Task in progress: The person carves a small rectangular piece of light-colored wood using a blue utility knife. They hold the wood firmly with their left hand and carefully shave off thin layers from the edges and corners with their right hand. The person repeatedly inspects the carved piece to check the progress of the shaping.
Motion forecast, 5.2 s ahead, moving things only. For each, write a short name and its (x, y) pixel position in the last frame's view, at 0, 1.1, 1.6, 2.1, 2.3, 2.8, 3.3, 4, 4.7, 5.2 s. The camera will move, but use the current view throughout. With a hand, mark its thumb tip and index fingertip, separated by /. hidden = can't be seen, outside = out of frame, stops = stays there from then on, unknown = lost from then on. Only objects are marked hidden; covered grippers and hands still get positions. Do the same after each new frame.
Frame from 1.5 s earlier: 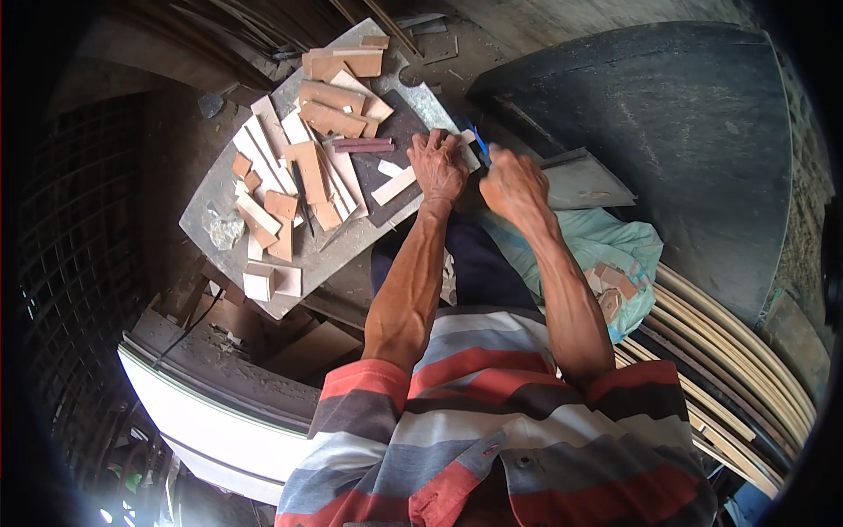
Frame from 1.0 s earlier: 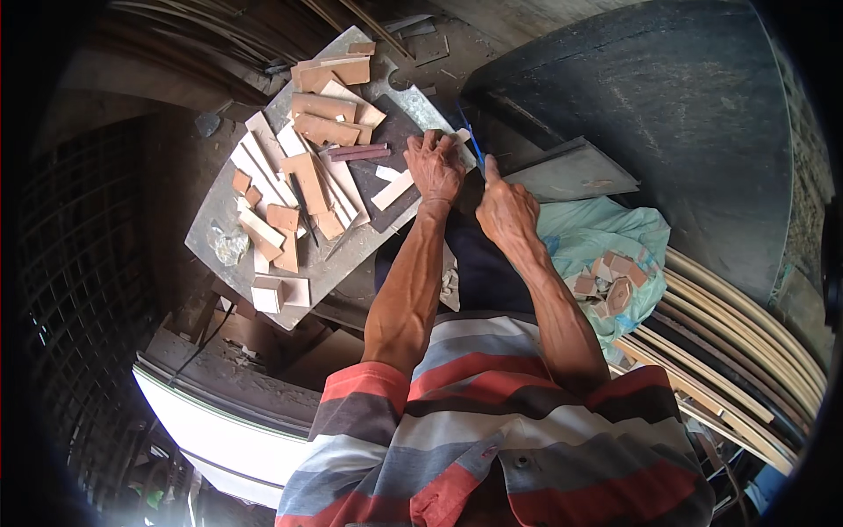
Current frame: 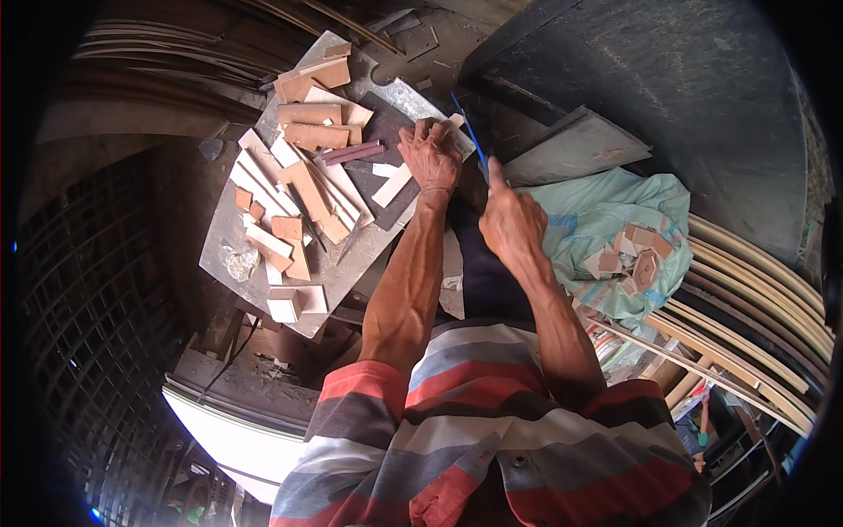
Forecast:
right hand: (491, 201)/(495, 158) (490, 202)/(491, 168) (493, 176)/(491, 142) (490, 164)/(486, 138) (502, 185)/(499, 155) (494, 192)/(494, 161) (489, 168)/(487, 143) (485, 165)/(482, 140) (493, 156)/(492, 152) (507, 176)/(505, 155)

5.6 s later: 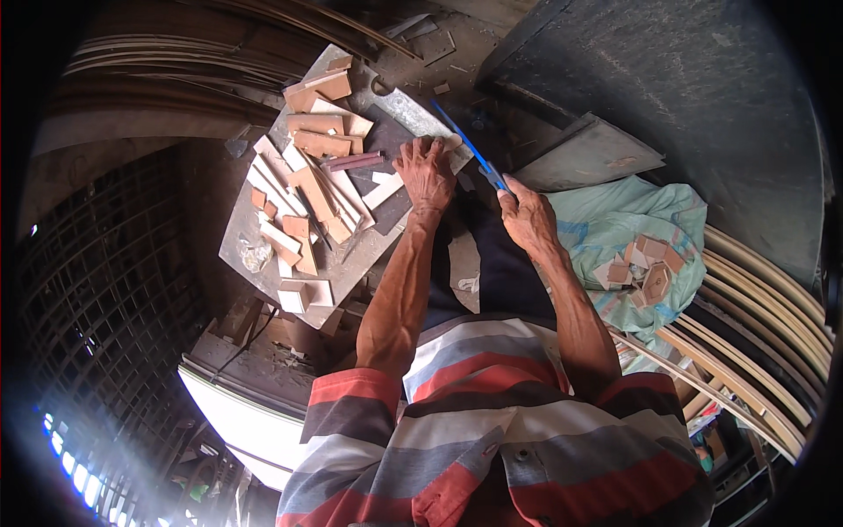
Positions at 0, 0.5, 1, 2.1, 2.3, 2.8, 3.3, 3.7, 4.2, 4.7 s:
long light-colored wood strip: (407, 175) (404, 175) (404, 176) (403, 299) (404, 310) (395, 330) (384, 325) (368, 324) (375, 323) (388, 330)
blue hand saw: (474, 150) (472, 152) (471, 151) (367, 115) (360, 113) (372, 121) stops
small carving knife with white-wrapped handle: (381, 178) (381, 178) (381, 178) (381, 178) (381, 178) (388, 176) (396, 167) (410, 178) (355, 241) (369, 275)
left hand: (446, 156)/(442, 142) (447, 155)/(442, 141) (447, 154)/(443, 141) (380, 270)/(379, 263) (383, 283)/(382, 276) (376, 306)/(375, 298) (357, 299)/(358, 292) (343, 289)/(351, 286) (336, 289)/(350, 275) (364, 284)/(381, 289)
right hand: (503, 194)/(506, 180) (505, 203)/(508, 187) (506, 204)/(507, 197) (419, 146)/(424, 125) (411, 141)/(412, 113) (387, 184)/(389, 175) (400, 172)/(403, 157) (419, 187)/(418, 177) (358, 240)/(364, 240) (377, 279)/(393, 272)

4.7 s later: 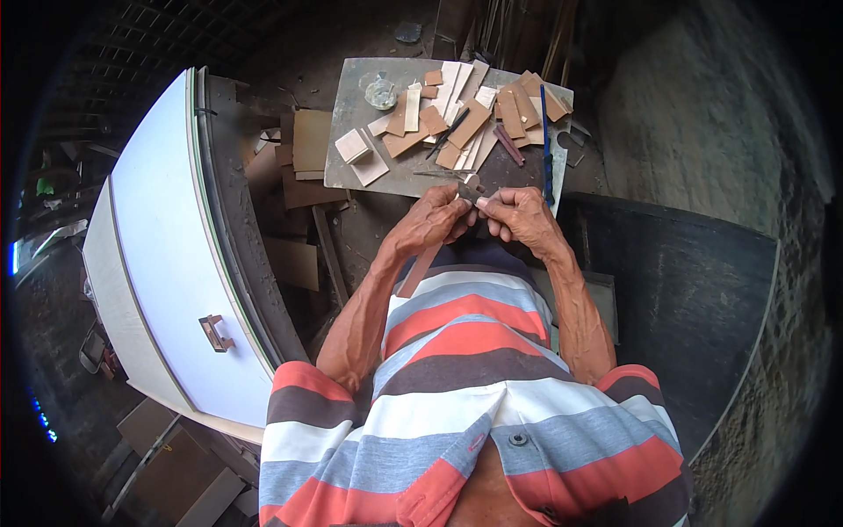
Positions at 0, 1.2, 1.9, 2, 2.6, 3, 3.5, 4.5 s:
long light-colored wood strip: (436, 240) (460, 256) (463, 255) (464, 255) (463, 241) (464, 252) (464, 245) (439, 228)
small carving knife with white-wrapped handle: (478, 199) (509, 212) (515, 212) (515, 212) (520, 210) (513, 207) (512, 213) (518, 200)
left hand: (469, 199)/(470, 214) (509, 216)/(499, 238) (512, 217)/(502, 239) (512, 217)/(502, 240) (494, 202)/(504, 210) (500, 208)/(501, 216) (507, 208)/(503, 214) (459, 206)/(458, 214)
right hand: (482, 206)/(485, 216) (514, 214)/(510, 230) (520, 214)/(515, 228) (520, 215)/(515, 229) (529, 204)/(525, 222) (519, 206)/(516, 223) (519, 202)/(516, 220) (516, 207)/(513, 217)

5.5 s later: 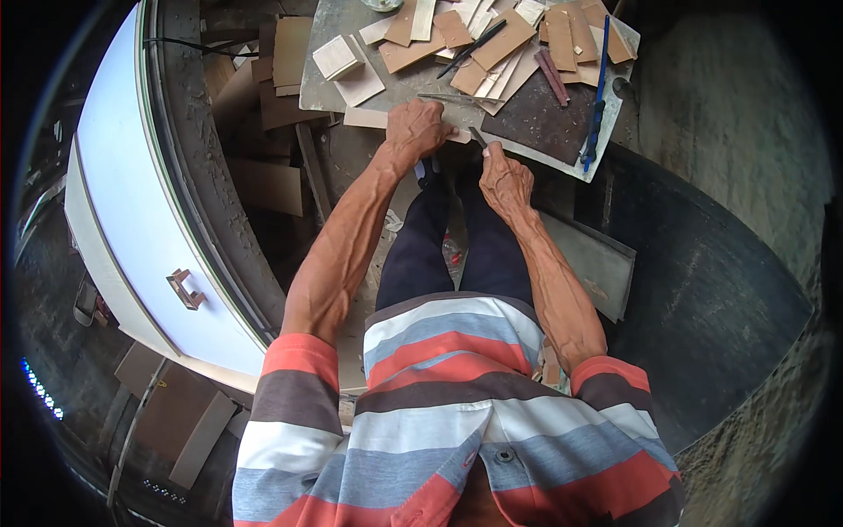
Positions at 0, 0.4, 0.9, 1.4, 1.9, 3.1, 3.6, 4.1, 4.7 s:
long light-colored wood strip: (406, 125) (409, 114) (413, 107) (412, 105) (417, 105) (436, 102) (435, 114) (435, 123) (441, 133)
small carving knife with white-wrapped handle: (482, 144) (484, 147) (481, 150) (481, 148) (480, 147) (518, 173) (515, 178) (510, 185) (517, 169)
left hand: (455, 131)/(432, 125) (456, 128)/(434, 107) (458, 127)/(430, 108) (463, 127)/(423, 118) (454, 128)/(420, 131) (481, 151)/(478, 156) (490, 172)/(492, 175) (489, 180)/(494, 183) (480, 183)/(482, 194)
right hand: (485, 154)/(491, 156) (484, 157)/(489, 162) (481, 158)/(488, 162) (479, 158)/(485, 162) (479, 155)/(486, 159) (503, 187)/(515, 189) (492, 178)/(510, 188) (495, 183)/(507, 196) (512, 186)/(522, 190)

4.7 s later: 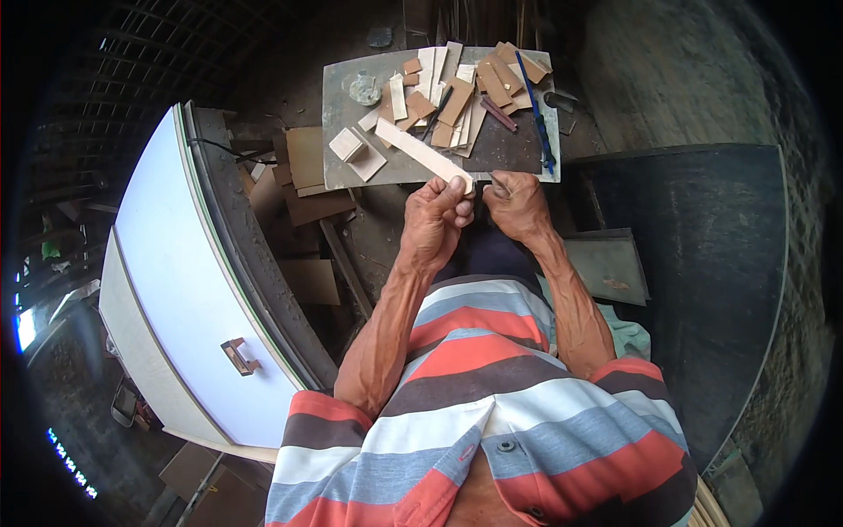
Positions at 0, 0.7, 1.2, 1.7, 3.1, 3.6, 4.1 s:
long light-colored wood strip: (425, 155) (428, 153) (409, 139) (419, 136) (447, 215) stops
small carving knife with white-wrapped handle: (489, 178) (484, 179) (484, 184) (523, 177) (476, 150) (510, 149) (480, 154)
left hand: (458, 178)/(462, 186) (457, 175)/(462, 178) (455, 172)/(457, 173) (466, 176)/(466, 176) (463, 154)/(471, 164) (461, 154)/(470, 163) (470, 153)/(477, 167)
right hand: (489, 190)/(498, 191) (478, 180)/(479, 173) (479, 191)/(481, 186) (501, 184)/(507, 190) (469, 154)/(470, 151) (502, 155)/(502, 152) (469, 157)/(473, 155)

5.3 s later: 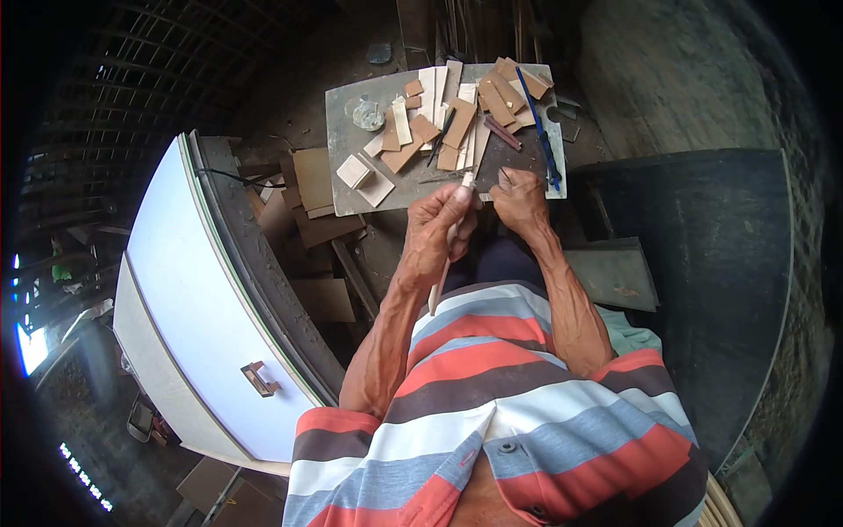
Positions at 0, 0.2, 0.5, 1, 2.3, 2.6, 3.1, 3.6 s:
long light-colored wood strip: (449, 244) (449, 245) (446, 245) (457, 212) (452, 221) (447, 234) (468, 235) (488, 245)
small carving knife with white-wrapped handle: (504, 178) (482, 183) (481, 189) (496, 193) (509, 186) (513, 192) (489, 182) hidden
left hand: (467, 191)/(480, 211) (461, 187)/(478, 206) (469, 189)/(483, 205) (483, 191)/(477, 203) (468, 182)/(469, 207) (465, 183)/(469, 200) (475, 180)/(480, 189) (489, 179)/(493, 189)
right hand: (496, 185)/(495, 185) (471, 191)/(476, 190) (469, 193)/(475, 188) (490, 194)/(498, 196) (504, 186)/(507, 199) (502, 194)/(509, 202) (487, 186)/(494, 184) (527, 176)/(524, 171)

